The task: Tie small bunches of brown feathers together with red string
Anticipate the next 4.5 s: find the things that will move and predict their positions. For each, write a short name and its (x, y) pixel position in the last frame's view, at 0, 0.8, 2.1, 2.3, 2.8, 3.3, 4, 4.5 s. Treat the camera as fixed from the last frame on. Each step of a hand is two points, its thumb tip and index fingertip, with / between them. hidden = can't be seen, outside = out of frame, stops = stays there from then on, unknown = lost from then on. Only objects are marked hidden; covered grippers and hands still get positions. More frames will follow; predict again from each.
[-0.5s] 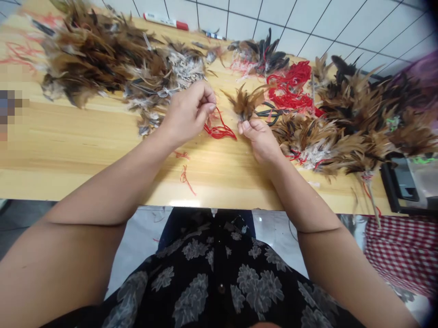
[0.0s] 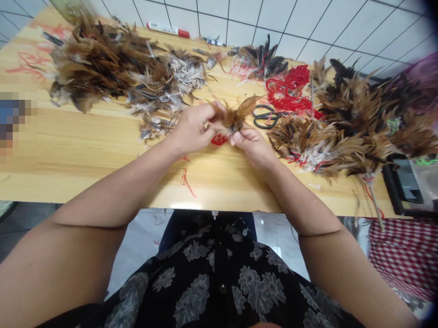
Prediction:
small bunch of brown feathers: (235, 118) (252, 103) (251, 106) (243, 110) (220, 148) (250, 104) (218, 143) (240, 107)
piece of red string: (219, 117) (223, 117) (236, 127) (241, 131) (230, 133) (237, 126) (227, 127) (236, 128)
left hand: (222, 124)/(222, 124) (210, 115)/(205, 118) (228, 136)/(226, 141) (229, 140)/(232, 145) (226, 123)/(225, 130) (227, 132)/(226, 138) (220, 122)/(219, 126) (231, 132)/(228, 136)
right hand: (229, 129)/(234, 144) (239, 105)/(251, 128) (240, 113)/(246, 129) (247, 120)/(246, 128) (234, 136)/(230, 141) (243, 109)/(243, 129) (222, 136)/(229, 146) (229, 133)/(239, 135)

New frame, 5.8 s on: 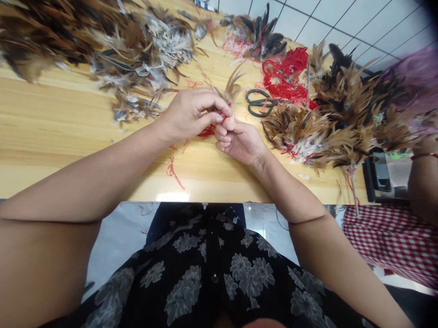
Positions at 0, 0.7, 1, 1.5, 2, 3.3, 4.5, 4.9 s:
piece of red string: (224, 119) (227, 115) (226, 111) (226, 108) (225, 103) (222, 107) (223, 108) (224, 111)
left hand: (225, 115)/(227, 116) (221, 115)/(224, 115) (218, 118)/(222, 113) (219, 112)/(220, 114) (228, 104)/(216, 103) (221, 114)/(215, 107) (229, 110)/(216, 107) (224, 116)/(218, 111)
right hand: (215, 117)/(229, 126) (218, 107)/(229, 129) (219, 98)/(228, 131) (216, 97)/(228, 130) (217, 101)/(229, 128) (213, 94)/(225, 128) (217, 103)/(226, 126) (222, 99)/(230, 127)

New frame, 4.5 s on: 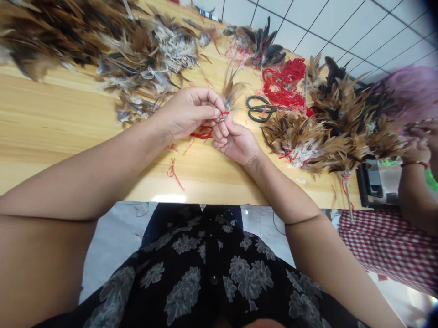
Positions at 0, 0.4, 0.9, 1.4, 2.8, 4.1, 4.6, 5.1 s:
small bunch of brown feathers: (229, 97) (229, 95) (231, 93) (236, 102) (233, 106) (222, 121) stops
left hand: (231, 115)/(218, 111) (225, 120)/(220, 115) (227, 112)/(227, 111) (226, 108)/(225, 110) (224, 109)/(216, 109) (223, 119)/(216, 115) (220, 124)/(217, 120) (221, 125)/(215, 119)
right hand: (218, 108)/(227, 130) (224, 104)/(231, 131) (226, 104)/(230, 132) (222, 102)/(226, 134) (216, 107)/(221, 122) (223, 119)/(218, 122) (221, 120)/(220, 124) (210, 120)/(219, 122)

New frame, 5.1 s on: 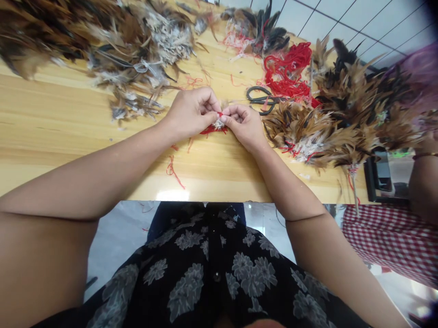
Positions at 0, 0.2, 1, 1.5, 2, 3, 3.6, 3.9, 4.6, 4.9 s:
left hand: (221, 119)/(214, 113) (221, 124)/(216, 114) (225, 119)/(215, 114) (230, 115)/(221, 114) (225, 116)/(218, 113) (227, 113)/(218, 106) (219, 112)/(214, 110) (220, 112)/(210, 109) (231, 109)/(211, 109) (226, 109)/(210, 106)
right hand: (208, 115)/(219, 117) (210, 116)/(219, 119) (208, 111)/(222, 118) (212, 107)/(224, 116) (208, 108)/(221, 116) (209, 111)/(217, 115) (215, 110)/(219, 116) (216, 113)/(220, 118) (225, 118)/(226, 122) (222, 116)/(226, 119)

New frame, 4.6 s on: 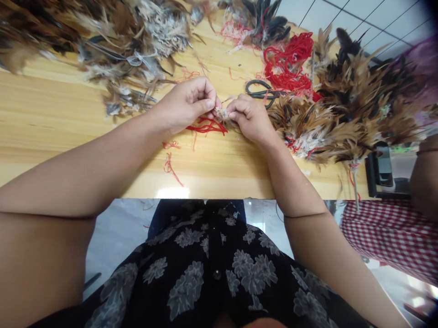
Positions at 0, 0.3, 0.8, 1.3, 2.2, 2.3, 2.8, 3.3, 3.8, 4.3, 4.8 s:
small bunch of brown feathers: (224, 117) (221, 113) (225, 119) (223, 120) (225, 107) (222, 98) (226, 75) (240, 80) (223, 84) (248, 86) (236, 89)
piece of red string: (220, 108) (222, 108) (219, 109) (217, 110) (214, 112) (216, 108) (226, 93) (231, 101) (222, 96) (236, 91) (232, 101)
left hand: (229, 103)/(209, 104) (224, 104)/(208, 101) (228, 106)/(211, 104) (228, 104)/(209, 105) (226, 98)/(207, 99) (222, 94)/(207, 96) unknown
right hand: (224, 114)/(225, 118) (221, 112)/(225, 114) (222, 112)/(223, 117) (222, 119)/(215, 126) (230, 104)/(231, 112) (229, 99)/(232, 108) (227, 95)/(239, 117) (215, 103)/(234, 111) (218, 100)/(226, 110) (223, 84)/(240, 103) (226, 78)/(238, 104)

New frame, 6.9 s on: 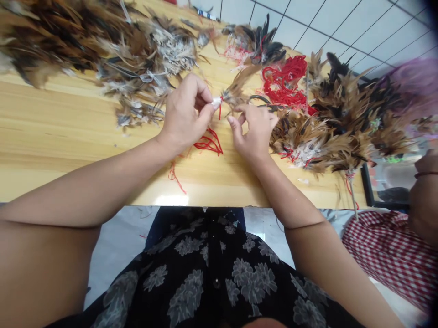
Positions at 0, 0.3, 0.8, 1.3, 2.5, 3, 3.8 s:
small bunch of brown feathers: (234, 91) (241, 106) (244, 101) (240, 101) (230, 112) (238, 105) (244, 101)
piece of red string: (221, 107) (227, 121) (226, 112) (230, 121) (233, 118) (230, 118) (234, 115)
left hand: (224, 102)/(208, 99) (228, 113)/(212, 113) (226, 117)/(216, 112) (233, 127)/(221, 122) (227, 119)/(215, 120) (237, 119)/(220, 118) (227, 126)/(223, 123)
right hand: (224, 115)/(230, 112) (220, 112)/(226, 129) (222, 111)/(231, 115) (231, 107)/(234, 126) (228, 110)/(230, 125) (220, 118)/(224, 132) (228, 105)/(229, 115)

